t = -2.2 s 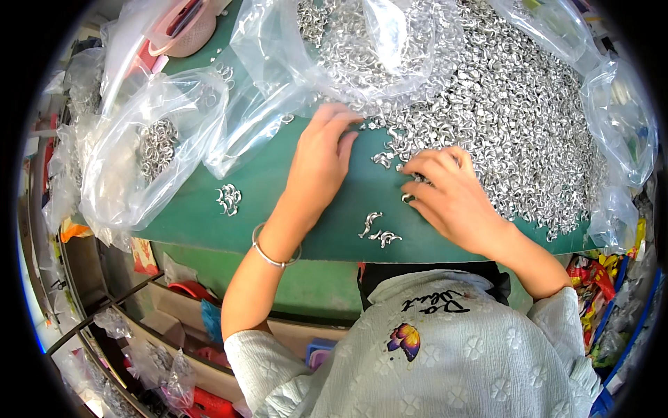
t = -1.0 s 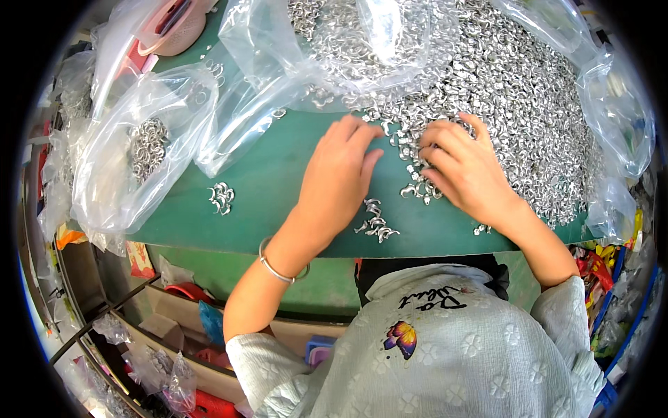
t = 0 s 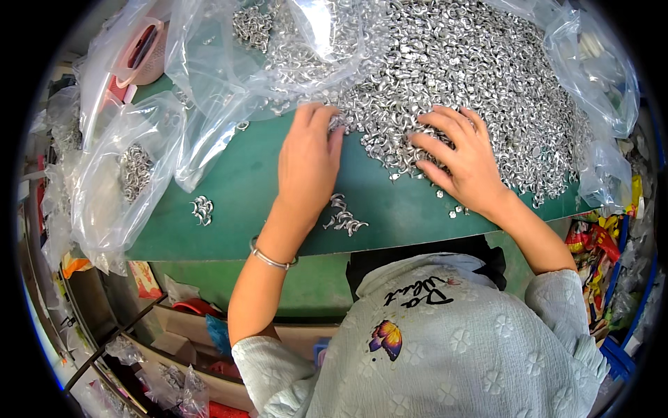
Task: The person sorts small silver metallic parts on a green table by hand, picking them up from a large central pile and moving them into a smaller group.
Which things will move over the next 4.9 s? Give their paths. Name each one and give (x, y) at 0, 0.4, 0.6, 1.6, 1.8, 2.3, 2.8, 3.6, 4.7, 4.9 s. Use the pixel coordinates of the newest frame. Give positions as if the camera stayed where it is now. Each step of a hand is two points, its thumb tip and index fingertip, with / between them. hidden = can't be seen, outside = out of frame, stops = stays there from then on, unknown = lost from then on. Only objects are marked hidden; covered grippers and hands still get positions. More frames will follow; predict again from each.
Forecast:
cluster of curved silver parts: (342, 216) (342, 216) (342, 216) (342, 216) (342, 216) (342, 216) (342, 215) (341, 214) (289, 159) (289, 159)
left hand: (340, 131)/(337, 114) (393, 182)/(402, 139) (402, 172)/(417, 126) (367, 94)/(377, 65) (349, 109)/(364, 86) (325, 135)/(337, 108) (373, 203)/(378, 175) (361, 218)/(335, 180) (379, 217)/(378, 194) (392, 203)/(389, 176)
right hand: (422, 162)/(415, 139) (431, 189)/(424, 147) (428, 188)/(420, 145) (403, 81)/(409, 56) (434, 71)/(443, 52) (415, 200)/(408, 190) (422, 198)/(420, 182) (413, 202)/(407, 176) (414, 212)/(406, 194) (416, 192)/(406, 174)

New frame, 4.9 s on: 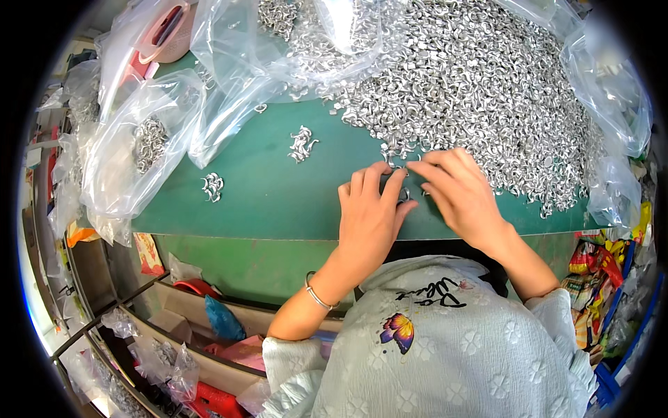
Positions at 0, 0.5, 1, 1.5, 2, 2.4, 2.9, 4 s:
few curved silver parts: (402, 183) (371, 195) (350, 193) (347, 198) (341, 201) (332, 199) (264, 181) (264, 181)
left hand: (401, 197)/(400, 169) (371, 206)/(363, 183) (332, 209)/(324, 187) (345, 211)/(342, 203) (337, 212)/(333, 204) (327, 206)/(324, 192) (322, 204)/(316, 185) (303, 192)/(297, 175)
right hand: (425, 188)/(418, 170) (413, 194)/(412, 180) (414, 198)/(410, 177) (368, 199)/(345, 186) (354, 202)/(352, 193) (364, 183)/(365, 172) (402, 157)/(394, 121) (424, 200)/(414, 180)

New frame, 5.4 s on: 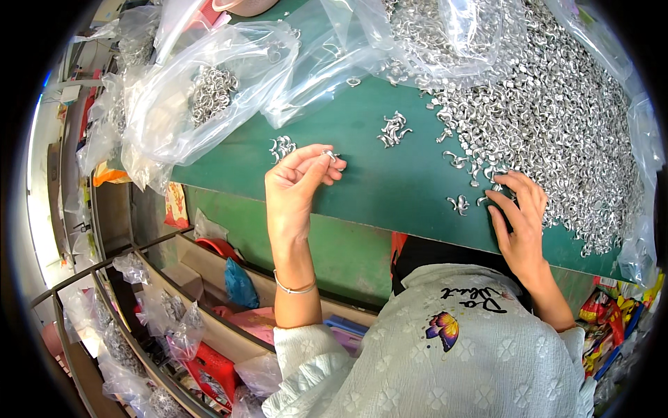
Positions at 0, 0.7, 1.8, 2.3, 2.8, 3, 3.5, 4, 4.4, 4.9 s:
small bunch of silver hooks: hidden hidden hidden hidden hidden hidden (441, 194) (441, 191) (435, 191) (426, 188)
curved silver hook: hidden hidden hidden hidden (443, 209) (443, 209) (443, 209) (420, 199) (435, 215) (435, 215)
left hand: (326, 156)/(330, 147) (440, 211)/(446, 193) (435, 210)/(439, 198) (423, 201)/(426, 193) (418, 203)/(420, 194) (435, 222)/(434, 202) (423, 218)/(425, 196) (414, 204)/(417, 190) (422, 211)/(425, 191) (425, 195)/(431, 178)
right hand: (494, 208)/(492, 195) (489, 210)/(488, 192) (493, 202)/(498, 194) (466, 193)/(468, 178) (454, 184)/(456, 171) (462, 192)/(461, 177) (461, 215)/(460, 205) (449, 194)/(445, 179) (460, 204)/(456, 187) (470, 218)/(467, 200)

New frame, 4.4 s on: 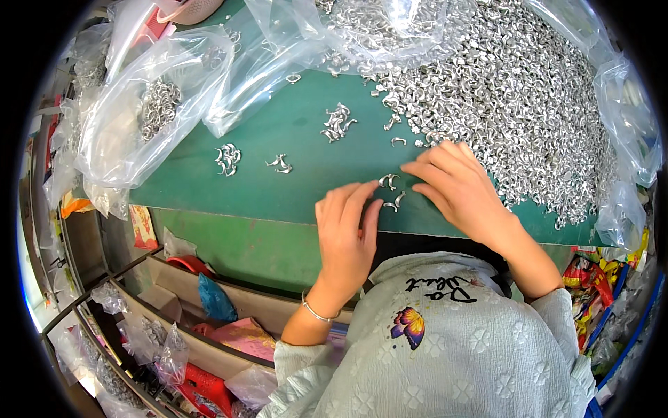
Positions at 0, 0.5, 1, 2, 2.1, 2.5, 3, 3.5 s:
small bunch of silver hooks: (388, 182) (379, 180) (374, 170) (372, 174) (376, 175) (377, 169) (342, 177) (295, 163)
left hand: (378, 204)/(377, 183) (379, 187)/(383, 168) (379, 197)/(381, 175) (370, 188)/(368, 160) (374, 189)/(372, 158) (367, 183)/(367, 156) (338, 190)/(331, 167) (282, 200)/(268, 194)
right hand: (417, 192)/(410, 175) (429, 205)/(424, 187) (419, 190)/(413, 176) (412, 178)/(408, 165) (408, 180)/(405, 166) (393, 178)/(390, 163) (358, 183)/(356, 171) (306, 168)/(299, 153)

